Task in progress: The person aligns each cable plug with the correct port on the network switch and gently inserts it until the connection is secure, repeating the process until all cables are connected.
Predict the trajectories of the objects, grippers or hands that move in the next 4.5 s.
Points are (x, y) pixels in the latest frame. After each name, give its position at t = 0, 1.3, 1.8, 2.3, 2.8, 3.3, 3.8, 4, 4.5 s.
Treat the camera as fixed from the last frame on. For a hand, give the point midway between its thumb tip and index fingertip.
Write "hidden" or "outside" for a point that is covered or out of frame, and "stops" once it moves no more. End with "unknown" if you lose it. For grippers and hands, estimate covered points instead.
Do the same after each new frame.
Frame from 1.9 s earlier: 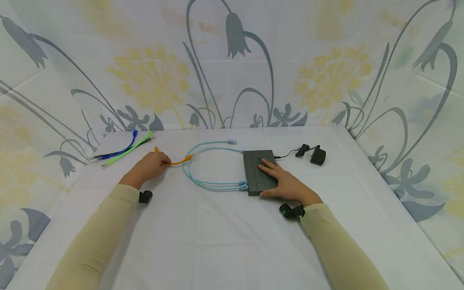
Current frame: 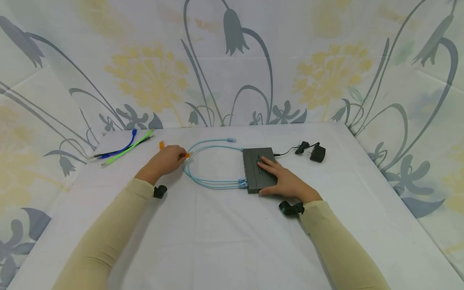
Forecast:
orange network cable: (174, 158) (187, 158) (196, 159) (202, 159) (207, 161) (213, 164) (218, 166) (219, 166) (221, 169)
left hand: (189, 158) (204, 163) (212, 165) (219, 165) (225, 167) (231, 171) (236, 174) (237, 174) (239, 177)

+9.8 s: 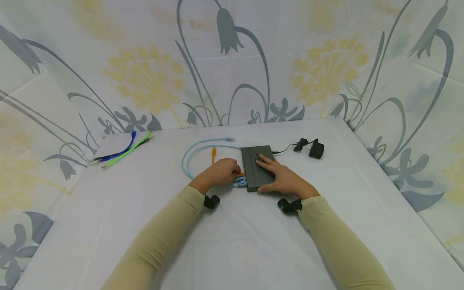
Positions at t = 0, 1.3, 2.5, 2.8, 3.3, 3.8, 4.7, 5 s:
left hand: (242, 175) (242, 174) (225, 169) (216, 167) (201, 164) (187, 162) (165, 159) (157, 158)

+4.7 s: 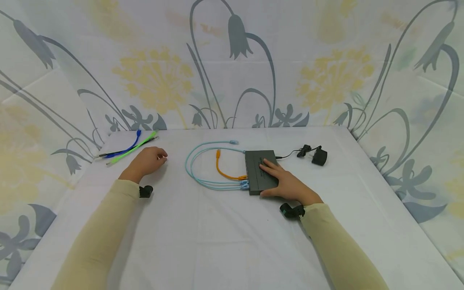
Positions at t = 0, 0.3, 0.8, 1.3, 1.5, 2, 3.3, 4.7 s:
green network cable: (133, 150) (133, 150) (133, 150) (133, 150) (133, 150) (133, 150) (133, 151) (134, 138)
left hand: (169, 159) (162, 157) (152, 159) (140, 161) (135, 162) (125, 163) (114, 164) (123, 136)

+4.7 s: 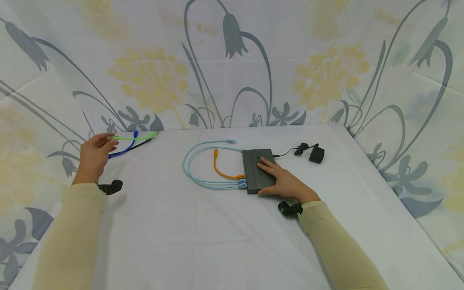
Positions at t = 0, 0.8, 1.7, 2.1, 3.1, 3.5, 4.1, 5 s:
green network cable: (130, 139) (146, 135) (141, 142) (152, 145) (170, 146) (192, 151) (202, 155) (191, 165)
left hand: (120, 137) (138, 124) (147, 121) (162, 128) (188, 145) (197, 151) (205, 157) (215, 162)

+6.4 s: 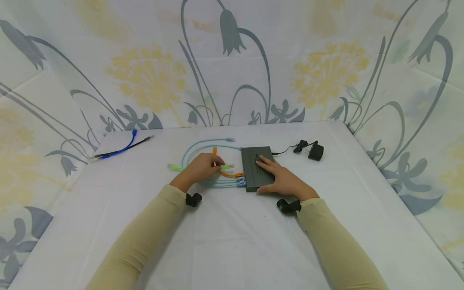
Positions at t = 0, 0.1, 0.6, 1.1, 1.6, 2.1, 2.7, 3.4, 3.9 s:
green network cable: (201, 168) (202, 168) (205, 169) (208, 170) stops
left hand: (225, 167) (226, 167) (230, 168) (232, 169) (234, 170) stops

